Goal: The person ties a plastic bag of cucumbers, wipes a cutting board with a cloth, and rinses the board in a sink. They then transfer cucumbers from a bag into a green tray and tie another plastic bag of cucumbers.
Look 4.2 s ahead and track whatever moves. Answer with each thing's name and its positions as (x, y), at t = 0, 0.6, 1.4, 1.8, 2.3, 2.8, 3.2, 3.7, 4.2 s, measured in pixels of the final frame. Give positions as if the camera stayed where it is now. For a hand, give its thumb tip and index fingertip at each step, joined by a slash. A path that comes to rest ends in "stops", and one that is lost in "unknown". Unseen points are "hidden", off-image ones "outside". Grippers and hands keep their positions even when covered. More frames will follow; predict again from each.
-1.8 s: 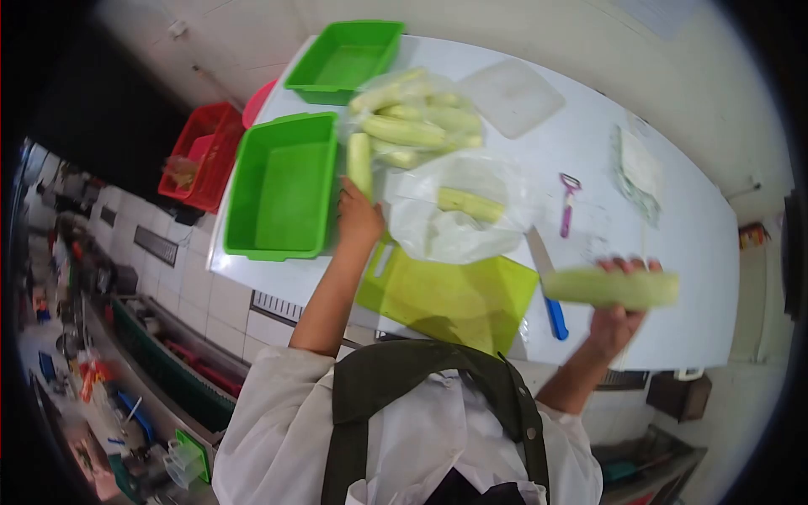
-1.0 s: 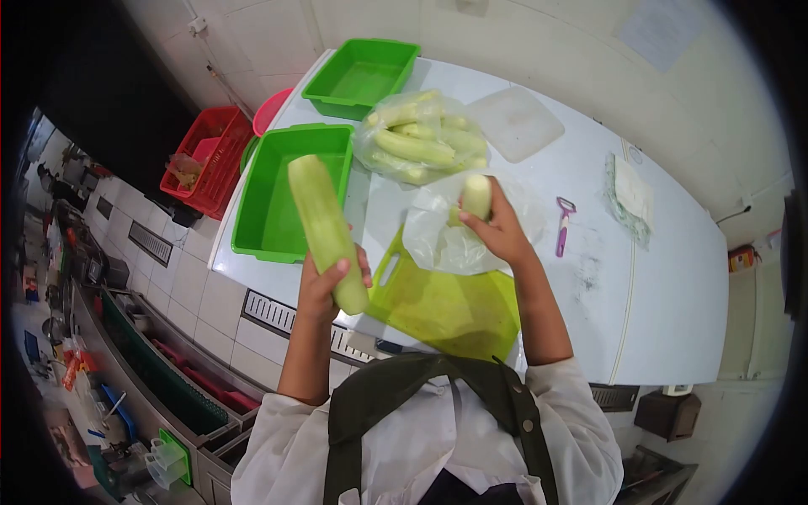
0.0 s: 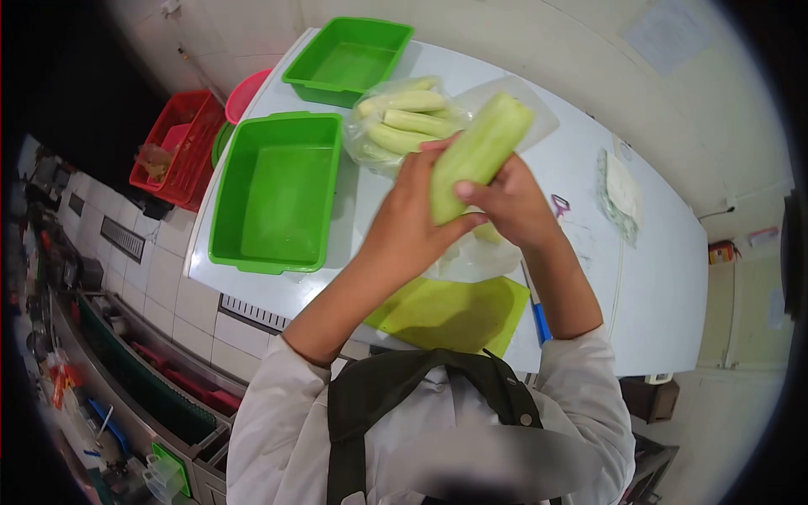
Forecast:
clear plastic bag of cucumbers: (398, 124) (398, 124) (410, 124) (411, 127) stops
white plastic bag: (480, 252) (491, 217) (541, 207) stops
peeled cucumber: (477, 157) (472, 226) (542, 224) stops
left hand: (480, 221)/(441, 150) (460, 190)/(471, 182) (424, 192)/(397, 140) (414, 198)/(415, 182) (405, 179)/(406, 155) (426, 238)/(428, 223) (455, 244)/(461, 227) (456, 258)/(458, 252) (430, 226)/(429, 219)
right hand: (456, 190)/(444, 142) (480, 254)/(472, 223) (408, 139)/(410, 116) (422, 165)/(430, 130) (481, 152)/(478, 137) (471, 215)/(471, 205) (472, 237)/(472, 216) (468, 250)/(468, 230) (458, 242)/(461, 229)

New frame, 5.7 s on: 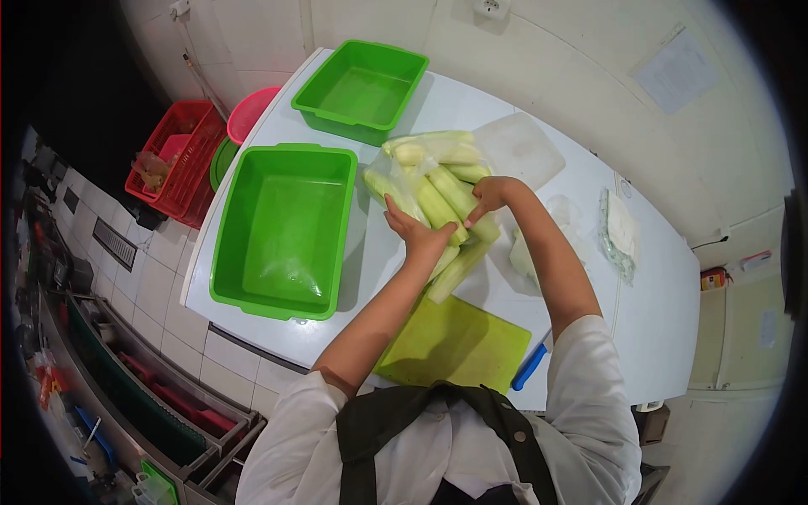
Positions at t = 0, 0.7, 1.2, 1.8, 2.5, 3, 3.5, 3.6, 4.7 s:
white plastic bag: (543, 246) (543, 246) (560, 239) (547, 241) (534, 253) (544, 252) (546, 257) (534, 260) (496, 309)
peeled cucumber: (550, 274) (550, 274) hidden hidden hidden hidden hidden hidden (515, 343)
peeled cucumber: (559, 263) (559, 263) hidden hidden hidden (529, 236) hidden hidden (532, 321)
peeled cucumber: (462, 202) (606, 260) (571, 251) (563, 235) (294, 220) (252, 221) stops
left hand: (452, 222)/(383, 195) (547, 259)/(523, 209) (554, 220)/(550, 214) (548, 211)/(549, 184) (515, 286)/(517, 270) (526, 238)/(515, 197) (534, 273)/(533, 233) (512, 270)/(499, 234) (402, 242)/(418, 241)
right hand: (467, 224)/(479, 204) (619, 310)/(610, 283) (586, 261)/(580, 267) (576, 247)/(580, 245) (284, 235)/(292, 242) (541, 245)/(541, 236) (507, 245)/(507, 225) (511, 241)/(511, 221) (558, 342)/(546, 313)

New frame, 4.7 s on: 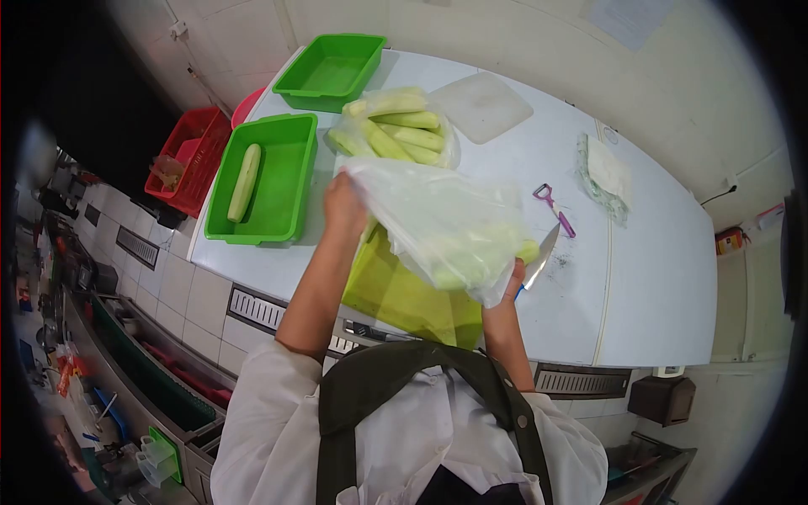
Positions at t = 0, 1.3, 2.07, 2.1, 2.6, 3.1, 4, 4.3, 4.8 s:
white plastic bag: (442, 227) (395, 255) (522, 207) (526, 209) (545, 203) stops
peeled cucumber: (385, 141) (385, 141) (385, 141) (385, 141) (401, 161) (388, 116) (393, 109) stops
peeled cucumber: (473, 268) (267, 183) (278, 172) stops
peeled cucumber: (492, 246) (273, 147) (297, 176) stops
left hand: (342, 168)/(356, 166) (386, 297)/(395, 288) (431, 273)/(442, 255) (431, 262)/(441, 243) (394, 174)/(410, 155) (392, 127)/(392, 103) (392, 123)/(399, 92) stops
right hand: (514, 260)/(498, 231) (244, 153)/(261, 148) (518, 199)/(535, 191) (530, 195)/(544, 192) (428, 149)/(424, 143) (432, 169)/(440, 158) (438, 142)/(436, 135) (437, 147)/(431, 135) (438, 155)/(441, 136)

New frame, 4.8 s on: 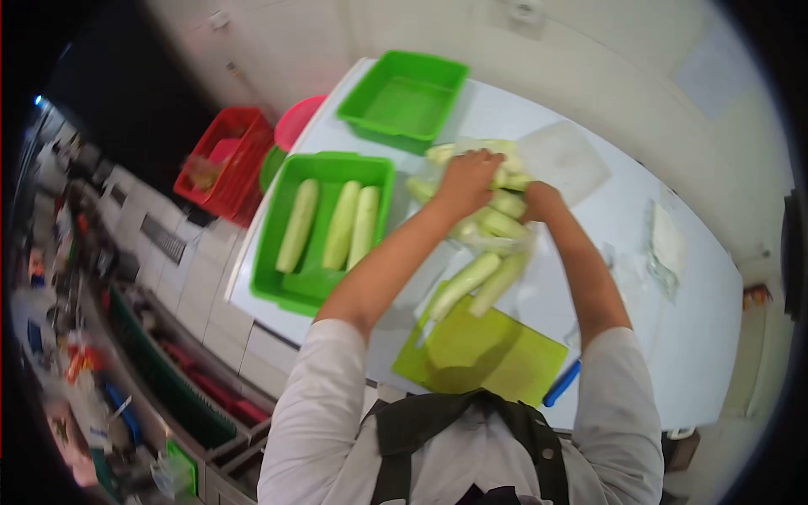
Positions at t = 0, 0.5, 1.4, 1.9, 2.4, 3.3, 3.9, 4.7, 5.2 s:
clear plastic bag of cucumbers: (473, 196) (473, 196) (473, 196) (473, 196) (473, 196) (473, 196) (473, 196) (489, 183) (501, 182)
peeled cucumber: (495, 173) (505, 181) (468, 236) (379, 284) (355, 298) (250, 340) (333, 321) (494, 182) (505, 200)
peeled cucumber: hidden hidden (509, 225) (490, 215) (492, 213) (387, 237) (319, 212) stops
left hand: (490, 191)/(502, 161) (488, 195)/(498, 171) (477, 210)/(480, 213) (384, 267)/(388, 256) (364, 285)/(364, 271) (244, 320)/(255, 299) (342, 309)/(348, 286) (497, 118)/(484, 119) (526, 118)/(511, 119)
right hand: (524, 225)/(528, 203) (518, 199)/(520, 188) (490, 313)/(485, 281) (506, 234)/(508, 216) (513, 230)/(508, 205) (376, 271)/(372, 280) (409, 337)/(401, 300) (498, 214)/(503, 185) (508, 170)/(512, 159)

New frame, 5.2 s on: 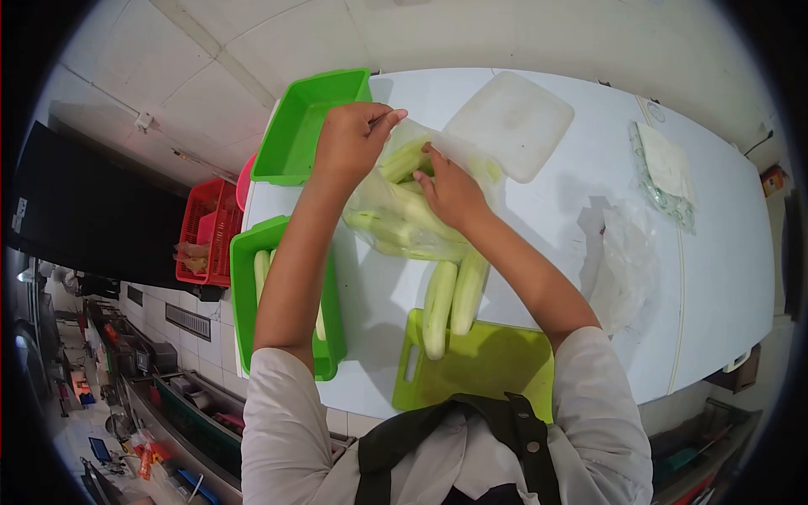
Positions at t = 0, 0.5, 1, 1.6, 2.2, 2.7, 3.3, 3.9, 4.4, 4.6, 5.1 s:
clear plastic bag of cucumbers: (417, 196) (421, 201) (414, 205) (420, 207) (383, 227) (386, 231) (381, 262) (362, 273) (362, 249) (360, 313) outside
peeled cucumber: (477, 167) (450, 172) (453, 171) (455, 178) (405, 295) (256, 301) stops
peeled cucumber: (438, 308) (438, 308) (438, 308) (438, 308) (438, 308) (444, 303) (451, 296) (460, 268) hidden hidden hidden
peeled cucumber: (470, 289) (470, 289) (470, 289) (470, 289) (470, 289) (470, 289) (478, 277) (478, 269) hidden hidden hidden
left hand: (402, 114)/(390, 122) (426, 119)/(412, 120) (421, 121)/(409, 124) (423, 119)/(412, 120) (406, 152)/(381, 131) (387, 243)/(359, 212) (362, 148)/(359, 99) (332, 194)/(343, 123) (255, 134)/(252, 93) (233, 169)/(231, 102) outside
right hand: (426, 173)/(430, 156) (454, 187)/(469, 175) (465, 190)/(475, 174) (464, 200)/(469, 188) (445, 374)/(418, 317) (278, 365)/(273, 338) (437, 331)/(479, 272) (487, 331)/(460, 257) (501, 275)/(524, 241) (587, 300)/(594, 302) outside/(444, 499)

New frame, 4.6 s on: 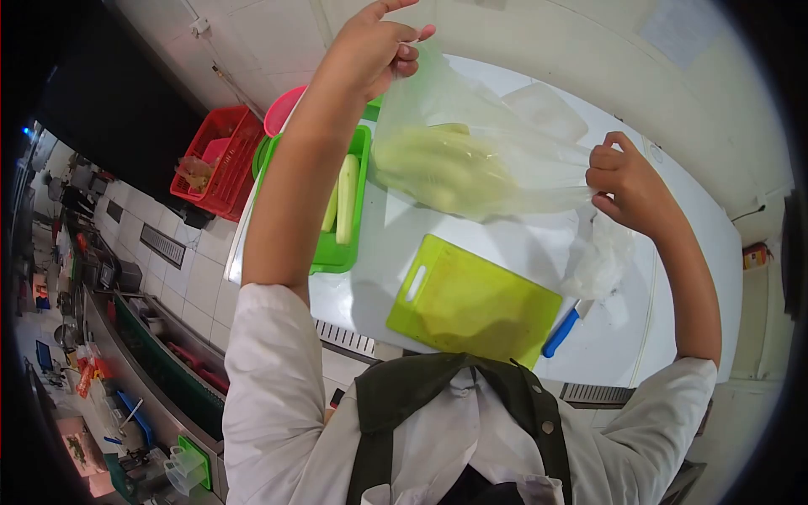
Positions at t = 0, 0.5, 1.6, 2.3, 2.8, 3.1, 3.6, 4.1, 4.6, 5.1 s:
clear plastic bag of cucumbers: (454, 154) (464, 390) (460, 358) (455, 368) (445, 354) (458, 338) (460, 345) (460, 342) (460, 349) (465, 352)
left hand: (414, 32)/(412, 3) (524, 377)/(548, 270) (460, 324)/(470, 334) (467, 324)/(488, 269) (459, 267)/(451, 283) (417, 271)/(404, 283) (453, 359)/(441, 304) (451, 351)/(454, 328) (473, 309)/(460, 273) (434, 329)/(435, 329)
right hand: (596, 194)/(602, 189) (508, 337)/(508, 314) (521, 305)/(509, 302) (481, 347)/(480, 340) (477, 332)/(481, 328) (504, 369)/(510, 376) (467, 373)/(485, 311) (458, 349)/(464, 317) (489, 362)/(479, 347) (501, 346)/(494, 354)

